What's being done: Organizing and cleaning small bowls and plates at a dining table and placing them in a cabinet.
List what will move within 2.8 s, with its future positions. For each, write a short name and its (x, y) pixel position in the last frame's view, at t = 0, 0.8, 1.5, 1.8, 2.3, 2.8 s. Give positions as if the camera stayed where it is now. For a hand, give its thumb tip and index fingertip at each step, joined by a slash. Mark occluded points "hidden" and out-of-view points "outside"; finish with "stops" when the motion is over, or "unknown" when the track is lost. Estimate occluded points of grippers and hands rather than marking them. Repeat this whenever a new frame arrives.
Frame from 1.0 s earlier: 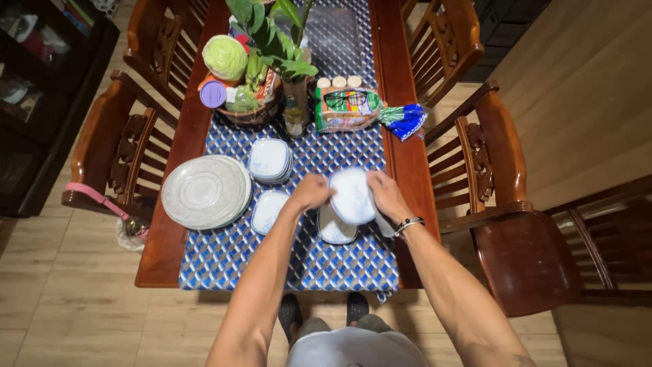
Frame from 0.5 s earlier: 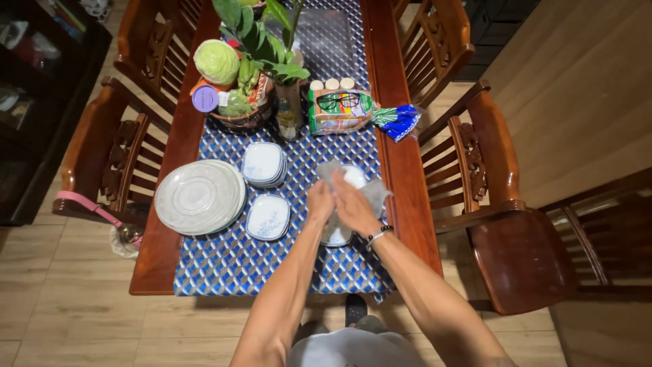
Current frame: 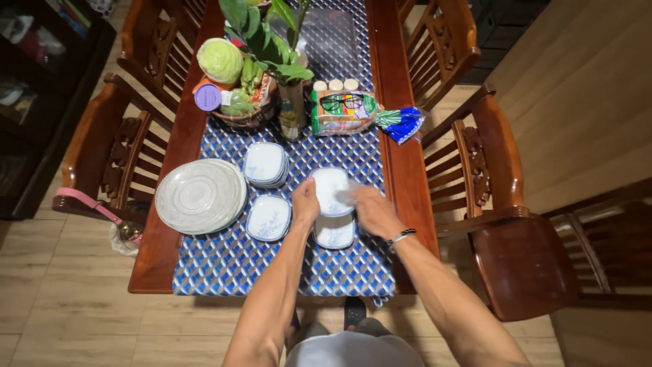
small square white and blue plate: (332, 192) (337, 223) (327, 219) stops
small square white and blue plate: (269, 217) (269, 217) (269, 217) (269, 217) (258, 211) (270, 187)
gray cleaning cloth: (347, 197) (372, 252) (339, 226) (298, 218) (293, 217) (260, 191)
left hand: (313, 180)/(318, 183) (320, 219)/(314, 212) (305, 210)/(296, 199) (255, 216)/(242, 206) (236, 211)/(230, 208) (236, 184)/(245, 181)
right hand: (359, 202)/(351, 195) (352, 218)/(360, 224) (338, 207)/(339, 205) (308, 198)/(302, 194) (306, 199)/(305, 206) (249, 208)/(246, 188)

